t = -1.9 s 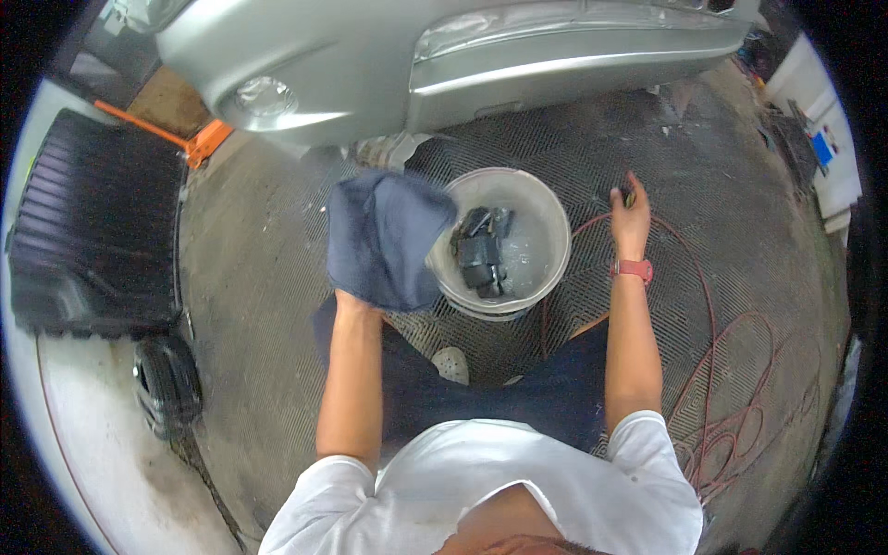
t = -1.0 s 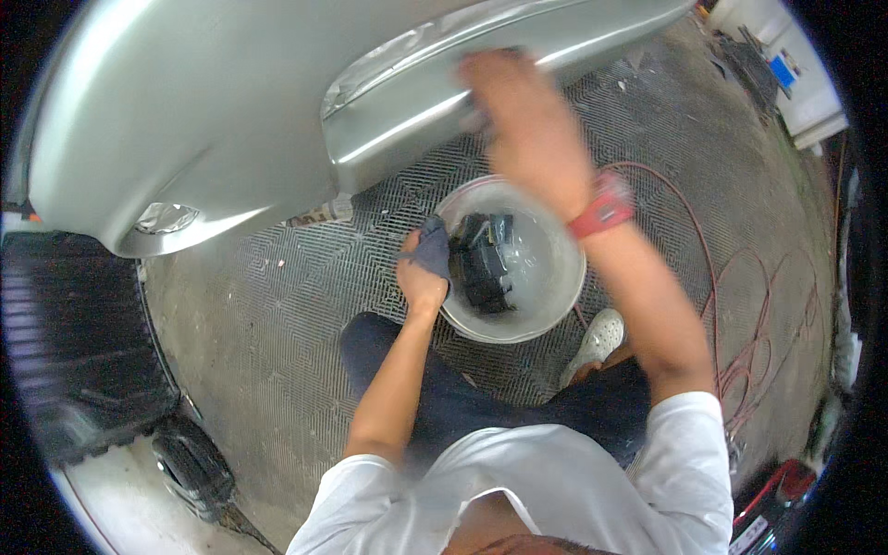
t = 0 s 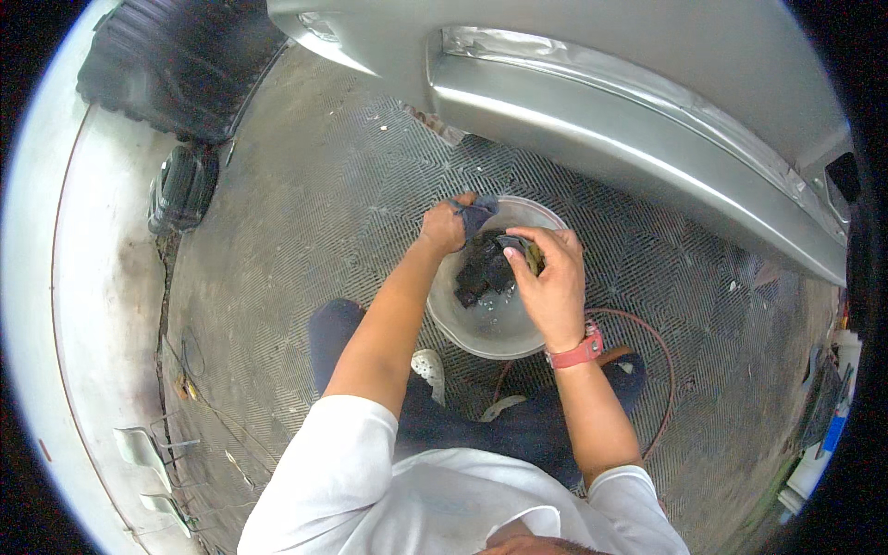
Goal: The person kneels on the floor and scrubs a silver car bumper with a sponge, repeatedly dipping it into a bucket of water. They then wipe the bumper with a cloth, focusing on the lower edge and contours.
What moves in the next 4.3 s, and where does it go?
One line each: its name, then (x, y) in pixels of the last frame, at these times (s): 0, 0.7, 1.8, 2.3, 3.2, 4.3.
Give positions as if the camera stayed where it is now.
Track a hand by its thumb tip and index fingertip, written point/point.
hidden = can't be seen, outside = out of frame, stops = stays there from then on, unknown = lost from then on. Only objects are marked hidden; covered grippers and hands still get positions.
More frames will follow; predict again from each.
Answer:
blue-grey cloth: (475, 215) (491, 210) (493, 211) (489, 210) (495, 211) (482, 212)
dark grey and yellow sanding sponge: (524, 255) (467, 91) (482, 106) (476, 95) (476, 51) (458, 58)
right hand: (515, 250)/(520, 236) (481, 118)/(468, 79) (496, 121)/(489, 97) (473, 100)/(483, 71) (462, 103)/(464, 83) (454, 105)/(458, 87)

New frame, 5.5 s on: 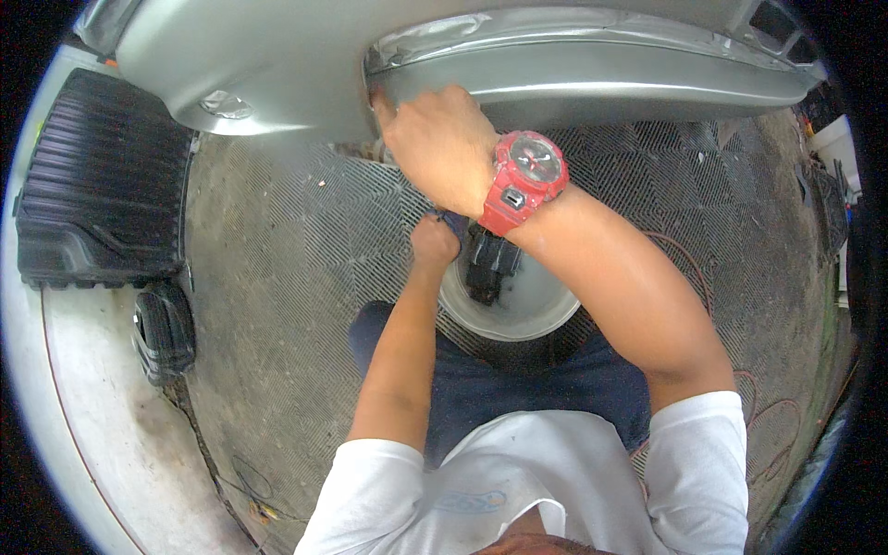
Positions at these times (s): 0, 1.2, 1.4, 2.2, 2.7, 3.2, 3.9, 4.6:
blue-grey cloth: (454, 223) (454, 216) (444, 223) (442, 219) (440, 217) (423, 220) (425, 216) (418, 227)
dark grey and yellow sanding sponge: hidden (432, 137) (424, 100) (371, 97) hidden hidden hidden hidden
left hand: (446, 229)/(444, 233) (448, 229)/(439, 218) (448, 226)/(438, 215) (459, 218)/(450, 213) (429, 234)/(422, 229) (408, 241)/(406, 221) (429, 219)/(416, 204) (429, 221)/(425, 206)
right hand: (409, 142)/(392, 102) (426, 133)/(441, 106) (409, 119)/(423, 98) (407, 108)/(388, 74) (697, 96)/(697, 72) (629, 96)/(641, 63) (791, 90)/(787, 81) (735, 119)/(745, 99)

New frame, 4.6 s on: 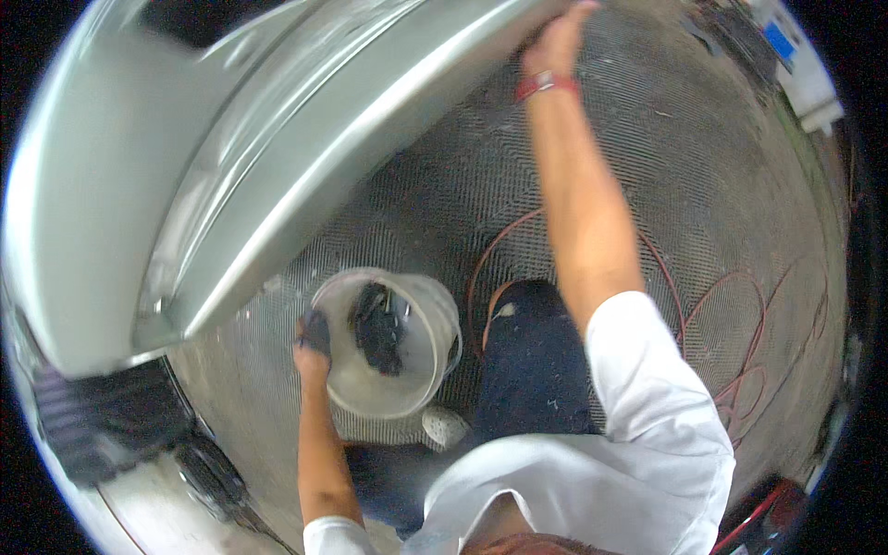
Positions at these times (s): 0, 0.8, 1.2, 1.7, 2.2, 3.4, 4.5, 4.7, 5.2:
blue-grey cloth: (316, 333) (348, 297) (350, 294) (341, 304) (303, 340) (320, 327) (254, 228) (313, 143) outside
dark grey and yellow sanding sponge: hidden hidden hidden hidden hidden hidden (506, 325) (461, 316) hidden
left hand: (321, 325)/(315, 311) (347, 318)/(338, 306) (348, 318)/(336, 297) (337, 326)/(331, 322) (311, 324)/(314, 309) (306, 322)/(303, 319) (317, 267)/(275, 228) (392, 193)/(349, 136) (550, 50)/outside
right hand: (543, 40)/(543, 6) (349, 160)/(410, 119) (305, 264)/(303, 211) (319, 240)/(303, 205) (460, 96)/(430, 79) (495, 69)/(506, 55) (523, 298)/(512, 294) (424, 309)/(454, 290) (409, 321)/(413, 281)

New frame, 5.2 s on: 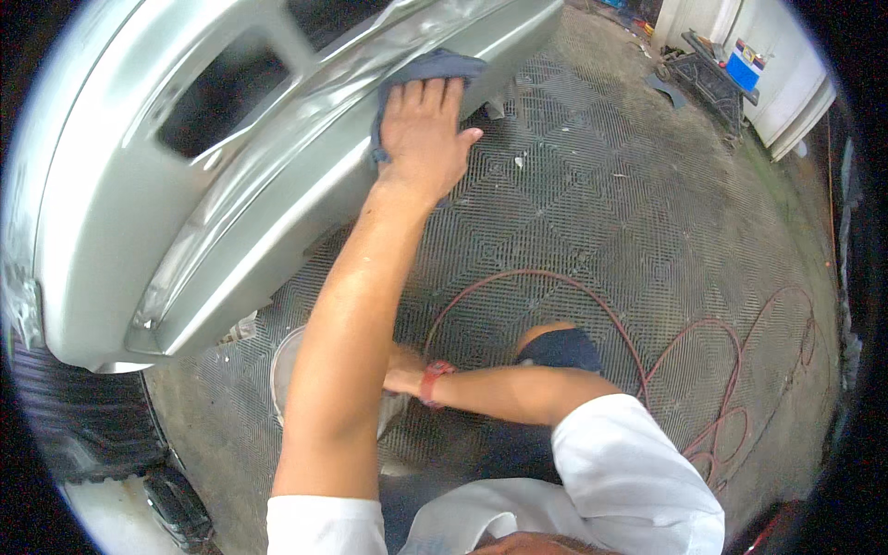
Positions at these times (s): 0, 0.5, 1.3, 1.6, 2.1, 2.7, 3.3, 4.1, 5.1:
blue-grey cloth: (427, 76) (504, 21) (480, 90) (244, 315) (270, 294) (364, 210) (421, 271) (559, 201) (544, 137)
dark grey and yellow sanding sponge: hidden hidden (598, 210) (590, 200) (577, 207) (591, 210) (568, 175) (550, 147) (461, 204)
white plastic bucket: (347, 382) (443, 336) (529, 226) (520, 229) stops
left hand: (474, 130)/(452, 77) (532, 67)/(519, 27) (488, 133)/(483, 115) (233, 302)/(198, 321) (220, 258)/(208, 275) (339, 176)/(324, 180) (409, 254)/(397, 233) (560, 167)/(556, 163) (461, 196)/(438, 219)
right hand: (358, 376)/(366, 340) (411, 296)/(421, 283) (585, 193)/(594, 197) (576, 178)/(589, 175) (566, 178)/(576, 176) (577, 184)/(591, 185) (557, 127)/(545, 156) (559, 152)/(567, 161) (535, 140)/(511, 125)

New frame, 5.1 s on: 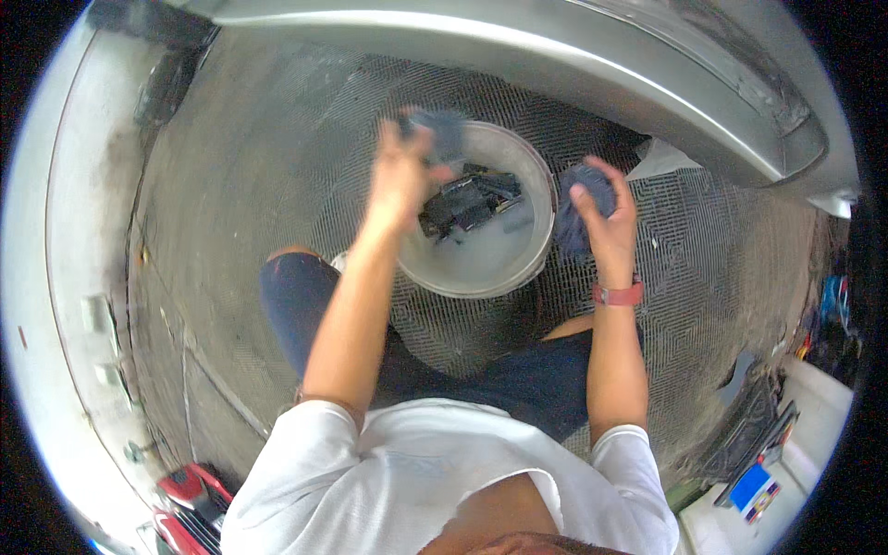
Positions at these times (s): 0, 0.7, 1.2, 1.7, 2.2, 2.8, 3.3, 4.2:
blue-grey cloth: (583, 205) (570, 178) (593, 189) (606, 187) (601, 188) (595, 184) (605, 187) (299, 14)
dark grey and yellow sanding sponge: (430, 135) (422, 77) (415, 29) hidden hidden hidden (466, 90) (548, 213)
left hand: (424, 128)/(412, 122) (411, 49)/(421, 57) (414, 14)/(359, 29) (325, 37)/(362, 42) (288, 37)/(313, 43) (249, 37)/(273, 19) (424, 84)/(464, 76) (325, 4)/outside
right hand: (567, 193)/(585, 160) (549, 184)/(572, 164) (571, 187)/(602, 170) (586, 192)/(613, 177) (581, 188)/(608, 171) (576, 192)/(608, 178) (588, 176)/(629, 167) (542, 214)/(560, 203)

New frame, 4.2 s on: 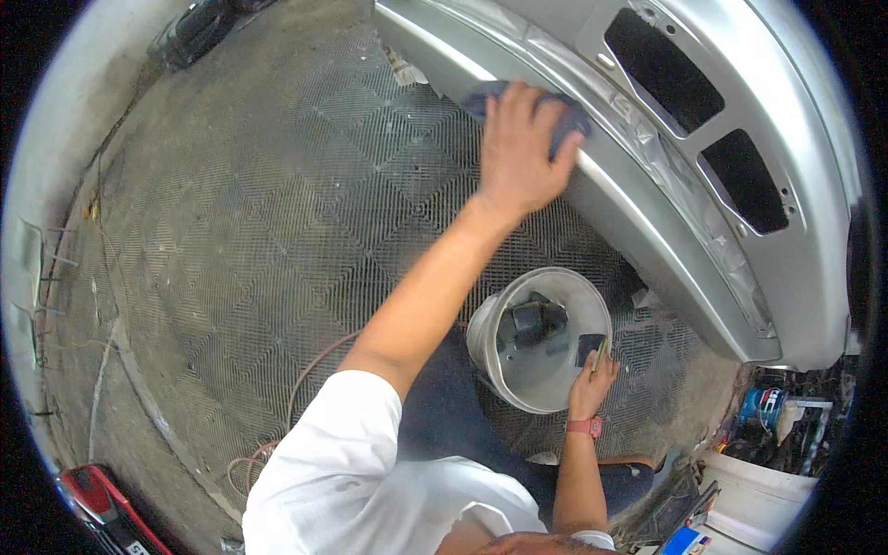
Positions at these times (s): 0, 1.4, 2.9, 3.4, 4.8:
blue-grey cloth: (534, 111) (365, 14) outside outside (497, 122)
left hand: (569, 130)/(550, 95) outside/(335, 1) (703, 50)/(709, 0) outside (508, 128)/(470, 117)

